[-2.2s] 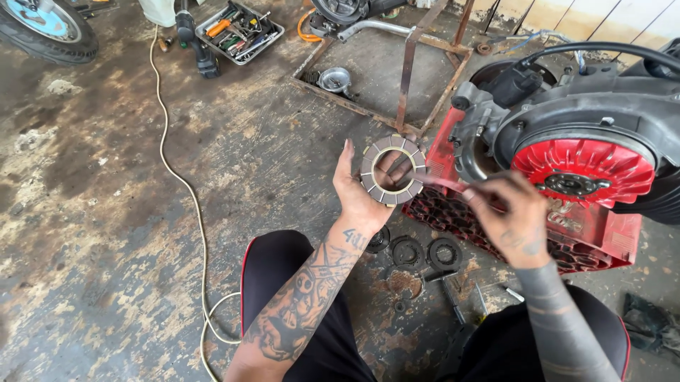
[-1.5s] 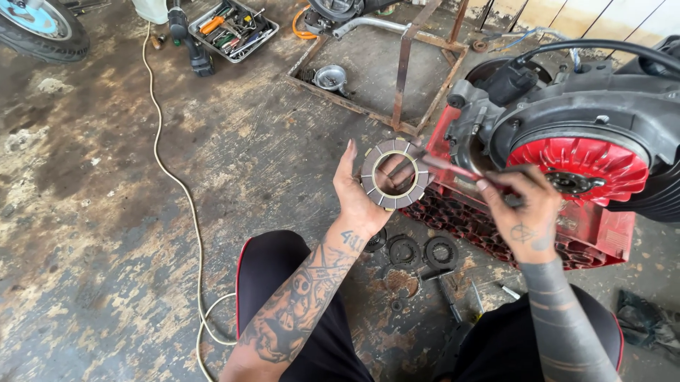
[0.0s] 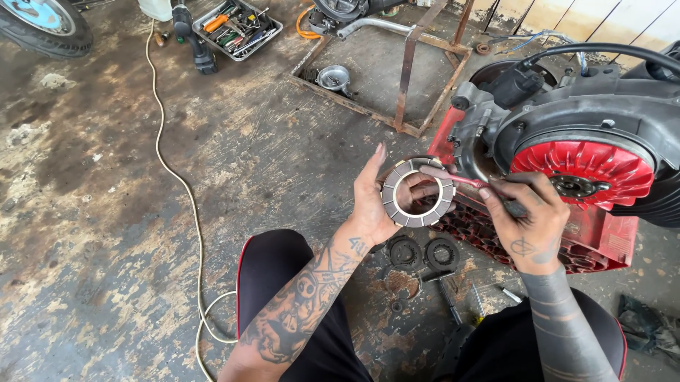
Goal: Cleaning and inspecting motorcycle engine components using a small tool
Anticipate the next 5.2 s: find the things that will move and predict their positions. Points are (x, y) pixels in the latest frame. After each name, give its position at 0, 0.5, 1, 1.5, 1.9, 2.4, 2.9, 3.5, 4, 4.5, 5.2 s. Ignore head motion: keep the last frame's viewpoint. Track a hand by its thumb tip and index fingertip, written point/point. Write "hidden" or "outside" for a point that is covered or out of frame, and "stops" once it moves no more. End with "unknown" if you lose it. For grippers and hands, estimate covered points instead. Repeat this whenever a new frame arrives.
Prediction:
ring-shaped clutch friction plate: (418, 193) (423, 198) (423, 199) (420, 191) (411, 184) (382, 166) (381, 169) (374, 167) (378, 165) (383, 169) (398, 177)
pink toothbrush: (470, 181) (459, 189) (458, 189) (451, 193) (434, 206) (427, 211) (424, 205) (427, 200) (446, 191) (430, 206) (460, 187)
left hand: (378, 147)/(439, 163) (384, 149)/(440, 169) (379, 151)/(433, 165) (371, 156)/(425, 160) (352, 149)/(422, 150) (308, 144)/(375, 137) (318, 151)/(363, 138) (308, 149)/(354, 142) (317, 144)/(362, 143) (325, 133)/(374, 139) (347, 142)/(409, 142)
right hand: (488, 189)/(499, 180) (476, 197)/(487, 188) (470, 198)/(478, 191) (462, 203)/(470, 200) (447, 212)/(453, 208) (441, 214)/(447, 212) (441, 212)/(447, 209) (442, 211)/(448, 209) (453, 201)/(459, 201) (446, 210)/(451, 207) (474, 197)/(483, 185)

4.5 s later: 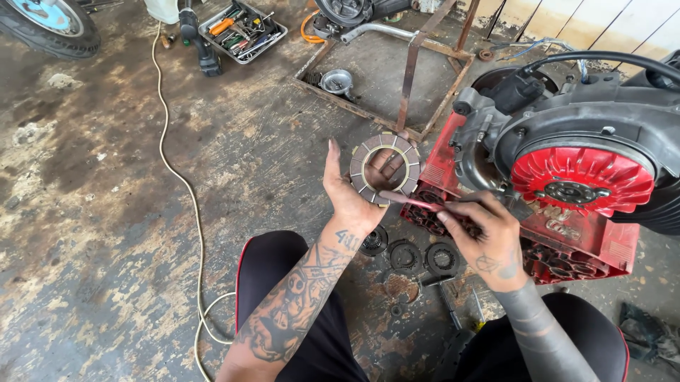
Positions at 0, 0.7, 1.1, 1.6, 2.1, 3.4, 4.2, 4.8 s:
ring-shaped clutch friction plate: (385, 169) (400, 177) (405, 180) (414, 194) (416, 200) (417, 197) (385, 169) (378, 167)
pink toothbrush: (431, 207) (462, 187) (472, 177) (476, 181) (460, 188) (435, 211) (424, 216) (428, 207)
left hand: (327, 133)/(376, 139) (349, 142)/(411, 143) (357, 142)/(411, 148) (379, 150)/(425, 161) (381, 149)/(417, 162) (361, 152)/(423, 157) (317, 147)/(374, 127) (313, 142)/(369, 126)
right hand: (447, 211)/(452, 207) (475, 198)/(485, 186) (486, 192)/(496, 183) (484, 194)/(495, 185) (473, 194)/(483, 193) (447, 214)/(453, 209) (435, 222)/(438, 217) (443, 220)/(448, 220)

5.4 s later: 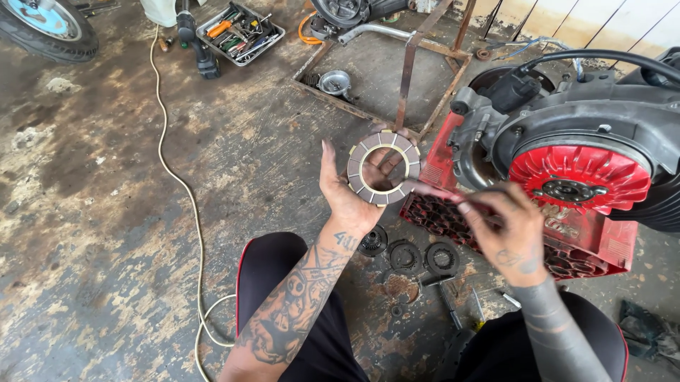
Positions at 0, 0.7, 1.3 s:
ring-shaped clutch friction plate: (384, 169) (394, 175) (400, 183)
left hand: (321, 137)/(379, 124) (343, 136)/(395, 132) (353, 139)/(404, 141)

